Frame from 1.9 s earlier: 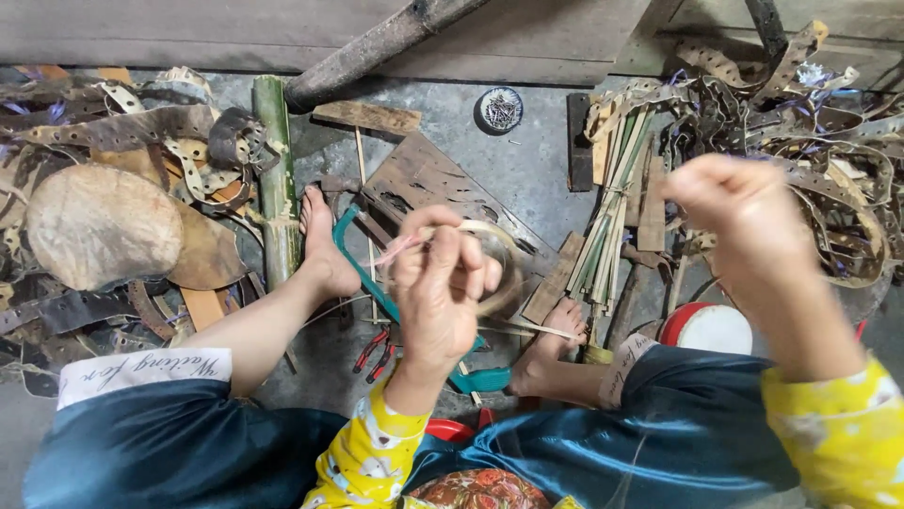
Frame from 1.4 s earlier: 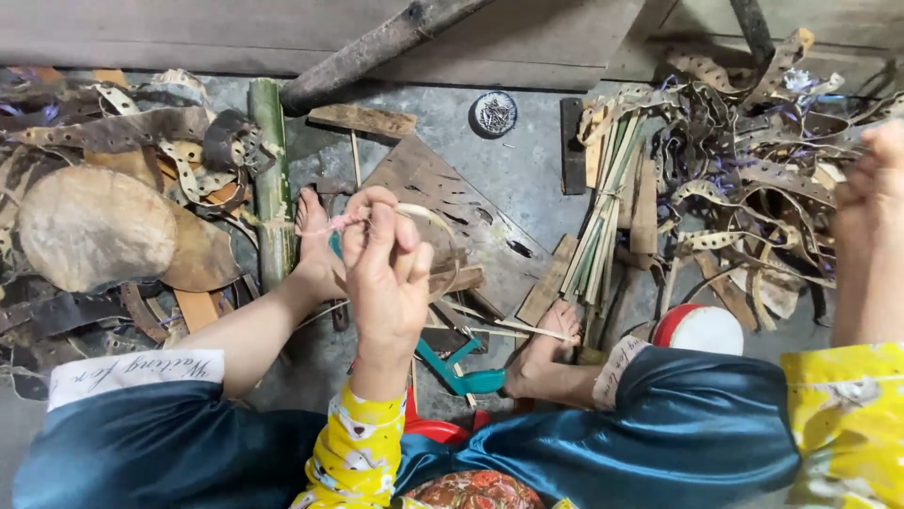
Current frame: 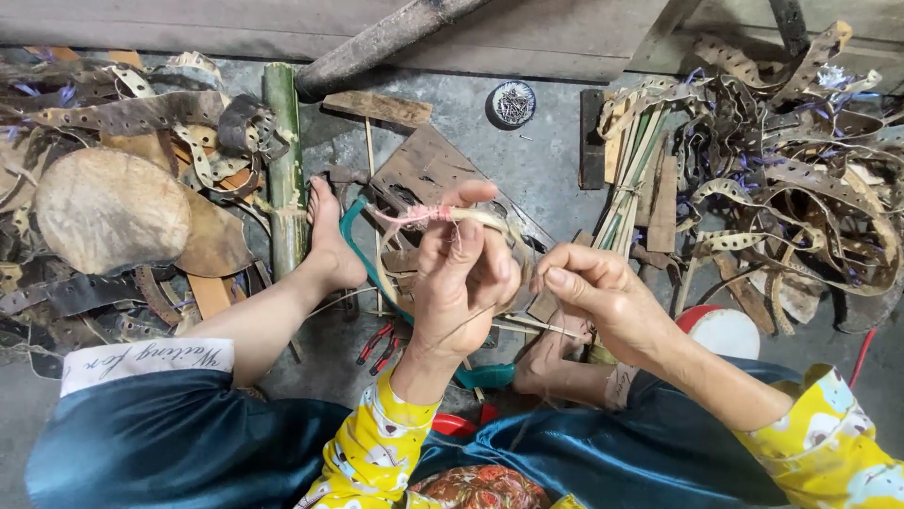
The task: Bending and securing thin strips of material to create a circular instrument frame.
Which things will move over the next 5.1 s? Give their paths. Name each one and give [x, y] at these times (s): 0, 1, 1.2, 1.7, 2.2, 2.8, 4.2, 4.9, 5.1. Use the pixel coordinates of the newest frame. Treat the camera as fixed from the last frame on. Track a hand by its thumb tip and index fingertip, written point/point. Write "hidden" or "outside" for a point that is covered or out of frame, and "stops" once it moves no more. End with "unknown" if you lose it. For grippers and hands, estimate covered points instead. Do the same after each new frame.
bamboo hoop with pink tie: [473, 252] [541, 235] [539, 237] [576, 187] [557, 214] [553, 200] [524, 251] [530, 247] [543, 257]
thin dark wire: [487, 311] [543, 228] [533, 228] [565, 257] [558, 259] [528, 228] [549, 222] [557, 250] [597, 250]
left hand: [469, 219]/[485, 183] [542, 239]/[548, 227] [535, 220]/[541, 231] [521, 276]/[531, 244] [505, 248]/[528, 247] [499, 239]/[521, 240] [513, 249]/[513, 217] [529, 255]/[528, 236] [554, 277]/[556, 269]
right hand: [551, 272]/[533, 285] [575, 244]/[577, 247] [572, 243]/[575, 247] [629, 198]/[625, 206] [616, 215]/[611, 234] [606, 204]/[600, 228] [602, 272]/[585, 247] [615, 268]/[589, 257] [650, 226]/[632, 218]

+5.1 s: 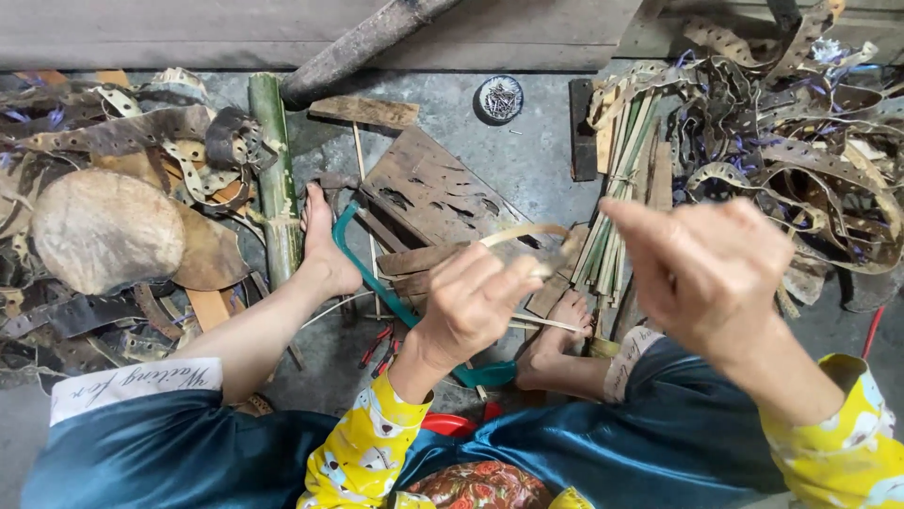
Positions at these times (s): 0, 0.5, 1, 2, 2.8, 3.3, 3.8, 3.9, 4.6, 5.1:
bamboo hoop with pink tie: [523, 250] [563, 292] [511, 254] [511, 264] [497, 258] [507, 237] [518, 222] [525, 225] [531, 233] [515, 241]
thin dark wire: [576, 240] [545, 206] [517, 177] [643, 202] [566, 240] [519, 263] [550, 228] [561, 214] [573, 227] [616, 209]
left hand: [536, 270]/[536, 263] [565, 293]/[562, 280] [479, 243]/[483, 238] [516, 293]/[508, 283] [483, 275]/[518, 223] [479, 266]/[499, 228] [458, 256]/[479, 223] [460, 256]/[482, 222] [459, 247]/[484, 217] [503, 255]/[501, 227]
right hand: [629, 213]/[609, 206] [580, 245]/[559, 236] [569, 284]/[578, 245] [696, 183]/[686, 185] [568, 294]/[547, 267] [520, 306]/[519, 304] [550, 336]/[506, 298] [562, 329]/[515, 298] [569, 256]/[584, 217] [696, 218]/[677, 217]

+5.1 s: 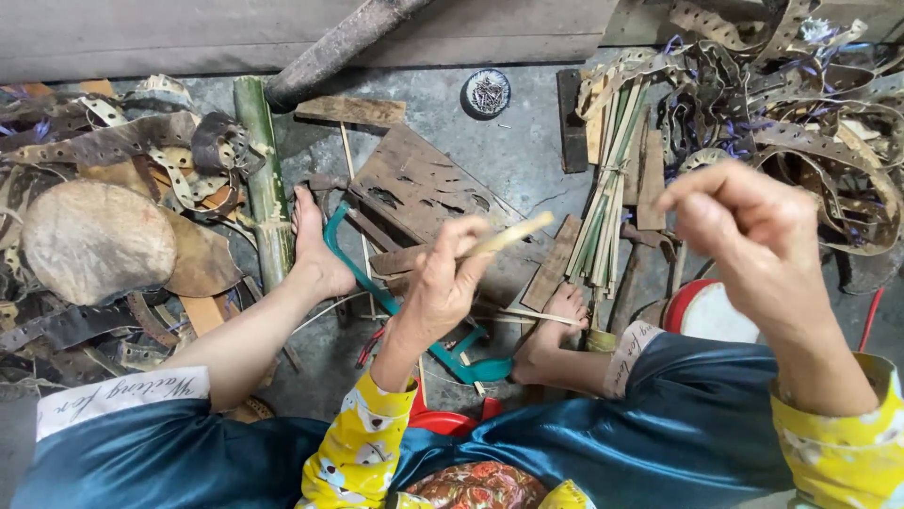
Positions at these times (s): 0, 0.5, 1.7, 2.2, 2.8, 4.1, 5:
bamboo hoop with pink tie: [501, 238] [547, 289] [497, 216] [510, 250] [536, 292] [517, 227] [410, 184]
thin dark wire: [600, 202] [566, 266] [514, 244] [584, 222] [547, 271] hidden hidden
left hand: [491, 253]/[487, 224] [515, 314]/[513, 276] [497, 262]/[501, 212] [522, 293]/[537, 251] [553, 320]/[549, 278] [501, 252]/[512, 252] [368, 192]/[381, 178]
right hand: [680, 209]/[662, 208] [594, 258]/[581, 265] [522, 253]/[522, 267] [621, 200]/[607, 196] [551, 264]/[560, 255] [531, 284]/[514, 240] [714, 269]/[707, 258]

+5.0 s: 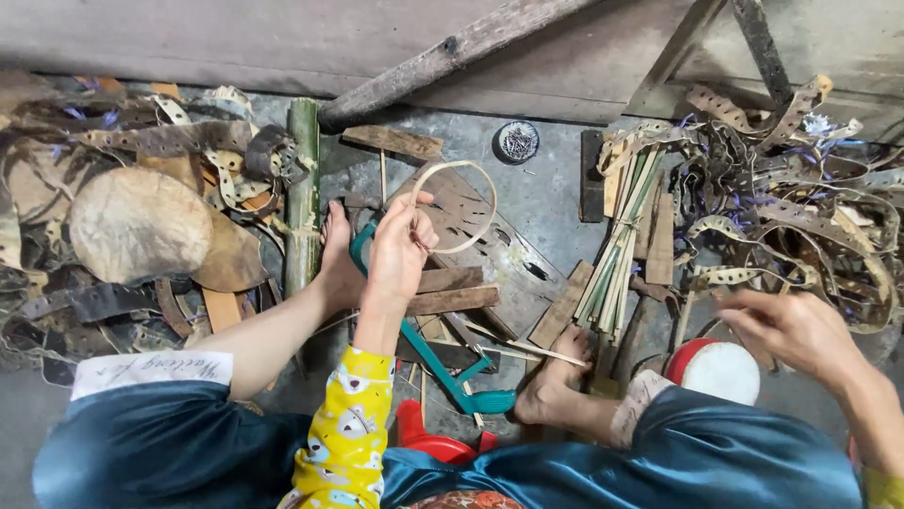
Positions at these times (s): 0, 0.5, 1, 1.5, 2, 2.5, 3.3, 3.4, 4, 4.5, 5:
bamboo hoop with pink tie: [452, 206] [546, 257] [582, 272] [670, 223] [598, 184] [563, 227] [549, 288] [541, 290] [477, 255] [477, 258] [474, 275]
flat brown wooden slat: [449, 279] [449, 279] [452, 275] [428, 248] [456, 273] [456, 346] [505, 419] [497, 411] [437, 332] [443, 307] [445, 307]
left hand: [412, 209]/[427, 198] [494, 240]/[510, 233] [453, 279]/[450, 258] [396, 242]/[394, 245] [472, 265]/[486, 227] [513, 282]/[527, 254] [532, 327]/[534, 289] [527, 329]/[528, 290] [473, 284]/[474, 267] [479, 292]/[477, 277] [474, 293]/[475, 285]
right hand: [726, 321]/[720, 310] [653, 286]/[629, 261] [627, 267]/[609, 271] [723, 237]/[707, 238] [641, 228]/[623, 225] [599, 266]/[582, 261] [561, 330]/[556, 309] [551, 334]/[546, 314] [479, 282]/[482, 280] [475, 287]/[481, 288] [476, 296]/[477, 295]

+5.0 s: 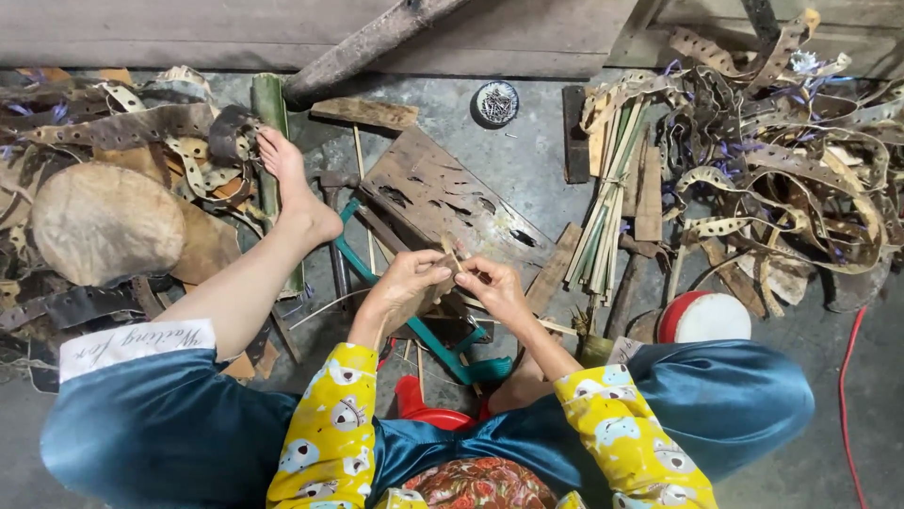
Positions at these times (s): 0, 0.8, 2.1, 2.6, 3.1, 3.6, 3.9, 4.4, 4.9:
bamboo hoop with pink tie: [452, 256] [453, 246] [501, 229] [506, 224] [491, 235] [461, 249] [455, 249] [459, 248] [468, 240]
flat brown wooden slat: [421, 290] [429, 289] [469, 277] [466, 275] [459, 264] [442, 287] [436, 293] [438, 286] [438, 283]
left hand: [452, 274]/[453, 266] [455, 265]/[450, 255] [481, 303]/[473, 244] [472, 303]/[481, 248] [469, 281]/[467, 233] [461, 277]/[459, 263] [458, 274]/[450, 254] [468, 266]/[456, 249] [478, 251]/[470, 242]
right hand: [455, 277]/[456, 276] [455, 270]/[456, 275] [508, 259]/[503, 270] [528, 253]/[519, 251] [508, 262]/[500, 250] [482, 271]/[474, 266] [474, 272]/[466, 269] [473, 263]/[471, 268] [474, 255]/[474, 259]

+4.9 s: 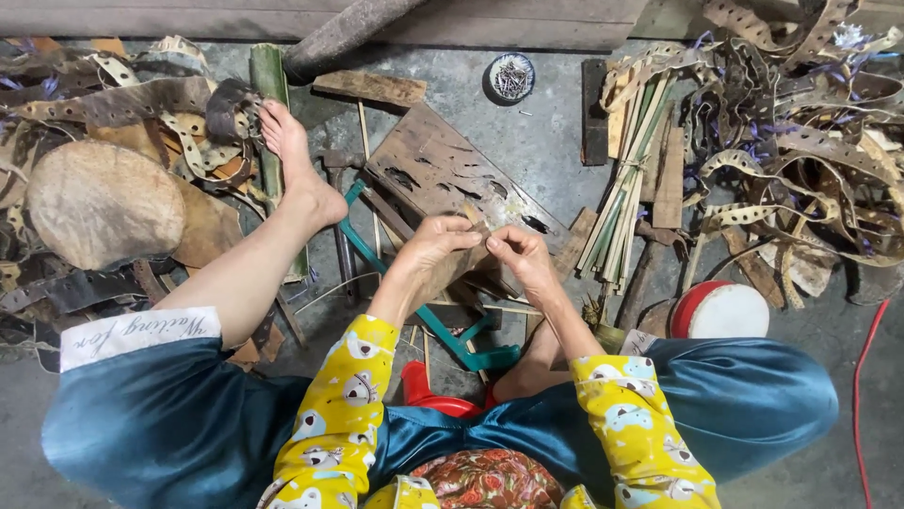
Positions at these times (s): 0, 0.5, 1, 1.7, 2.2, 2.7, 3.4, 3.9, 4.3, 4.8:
bamboo hoop with pink tie: [479, 223] [484, 226] [474, 213] [468, 202] [464, 198] [475, 222] [445, 230] [414, 218] [397, 198] [392, 194]
flat brown wooden slat: [446, 269] [452, 270] [437, 267] [433, 272] [430, 268] [442, 283] [425, 279] [412, 270] [403, 246] [404, 245]
left hand: [490, 236]/[481, 225] [498, 236]/[488, 225] [467, 219]/[448, 208] [458, 214]/[453, 206] [451, 210]/[448, 206] [471, 232]/[460, 220] [449, 238]/[442, 228] [426, 226]/[421, 222] [410, 214]/[412, 208] [411, 220]/[415, 209]
right hand: [485, 240]/[485, 244] [493, 241]/[494, 245] [594, 230]/[590, 233] [628, 295]/[644, 295] [649, 293]/[661, 292] [547, 237]/[545, 230] [499, 205]/[495, 200] [471, 158]/[472, 153] [434, 97]/[455, 93] [436, 101]/[448, 86]

